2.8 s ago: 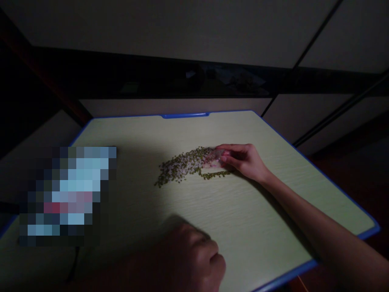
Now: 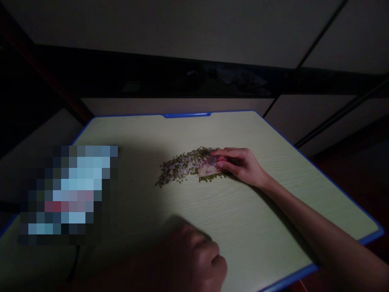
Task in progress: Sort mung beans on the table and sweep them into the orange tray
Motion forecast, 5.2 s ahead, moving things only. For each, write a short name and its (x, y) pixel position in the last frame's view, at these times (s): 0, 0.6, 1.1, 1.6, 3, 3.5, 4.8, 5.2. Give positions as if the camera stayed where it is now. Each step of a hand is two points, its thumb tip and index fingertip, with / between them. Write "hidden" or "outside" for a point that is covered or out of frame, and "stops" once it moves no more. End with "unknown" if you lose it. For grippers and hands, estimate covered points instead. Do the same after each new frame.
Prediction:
clear plastic protractor: (210, 166) (208, 182) (212, 195) (176, 206) (247, 191) (233, 175) (260, 252) (261, 247)
small heap of green mung beans: (213, 177) (212, 193) (223, 205) (215, 217) (243, 208) (241, 206) (251, 250) (258, 262)
left hand: (212, 281)/(205, 284) (211, 280)/(205, 283) (213, 289)/(205, 290) outside outside outside outside outside
right hand: (216, 164)/(207, 156) (213, 178)/(202, 173) (217, 187)/(205, 183) (189, 197)/(182, 211) (260, 188)/(255, 197) (250, 181)/(231, 177) outside/(260, 267) (301, 286)/(266, 267)

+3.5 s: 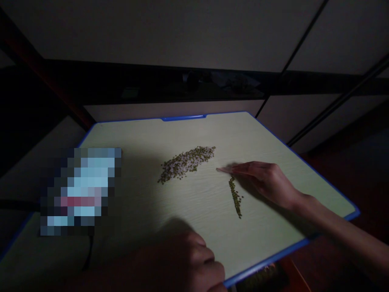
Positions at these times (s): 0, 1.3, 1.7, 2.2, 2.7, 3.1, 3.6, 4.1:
clear plastic protractor: (228, 170) (251, 233) (251, 227) (256, 232) (263, 192) (248, 195) (260, 221) (265, 224)
small heap of green mung beans: (236, 197) (244, 232) (249, 240) (254, 243) (259, 236) (259, 236) (266, 243) (267, 247)
left hand: (226, 286)/outside (229, 288)/outside (229, 286)/outside (228, 287)/(203, 291) (229, 285)/(202, 291) (228, 284)/(201, 291) (228, 282)/(203, 287) (240, 286)/outside
right hand: (243, 175)/(226, 172) (282, 262)/(252, 245) (282, 253)/(256, 244) (272, 248)/(260, 257) (282, 195)/(266, 190) (255, 191)/(244, 188) (265, 214)/(251, 214) (271, 218)/(255, 215)

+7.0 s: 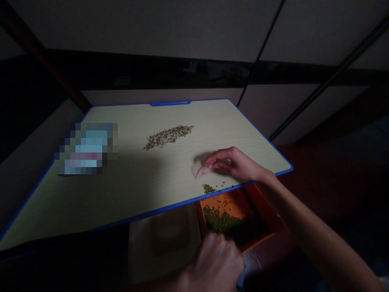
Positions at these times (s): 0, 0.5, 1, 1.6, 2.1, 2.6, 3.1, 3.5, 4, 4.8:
clear plastic protractor: (205, 169) (204, 181) (217, 180) (223, 172) (216, 163) (220, 179) (221, 178) (222, 180) (225, 172) (227, 181)
small heap of green mung beans: (210, 189) (210, 189) (215, 188) (223, 185) (223, 185) (225, 189) (227, 188) hidden hidden hidden
left hand: (228, 266)/(228, 269) (228, 264)/(229, 268) (228, 264)/(230, 265) (227, 263)/(231, 266) (228, 263)/(232, 263) (227, 261)/(232, 264) (231, 263)/(232, 262) (231, 261)/(233, 265) (229, 258)/(232, 260) (232, 252)/(232, 256)
right hand: (212, 166)/(203, 167) (211, 173)/(208, 186) (223, 172)/(223, 185) (234, 165)/(227, 174) (222, 159)/(213, 157) (223, 172)/(216, 177) (225, 174)/(214, 172) (225, 176)/(215, 174) (228, 170)/(221, 165) (229, 176)/(220, 174)

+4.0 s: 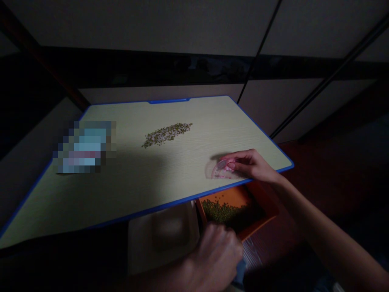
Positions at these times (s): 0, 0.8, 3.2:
clear plastic protractor: (223, 170) (225, 179) (225, 177)
orange tray: (236, 208) (236, 209) (221, 210)
left hand: (228, 255)/(231, 257) (231, 249)/(231, 253) (213, 239)/(215, 238)
right hand: (227, 167)/(219, 162) (228, 173)/(218, 172) (229, 174)/(221, 169)

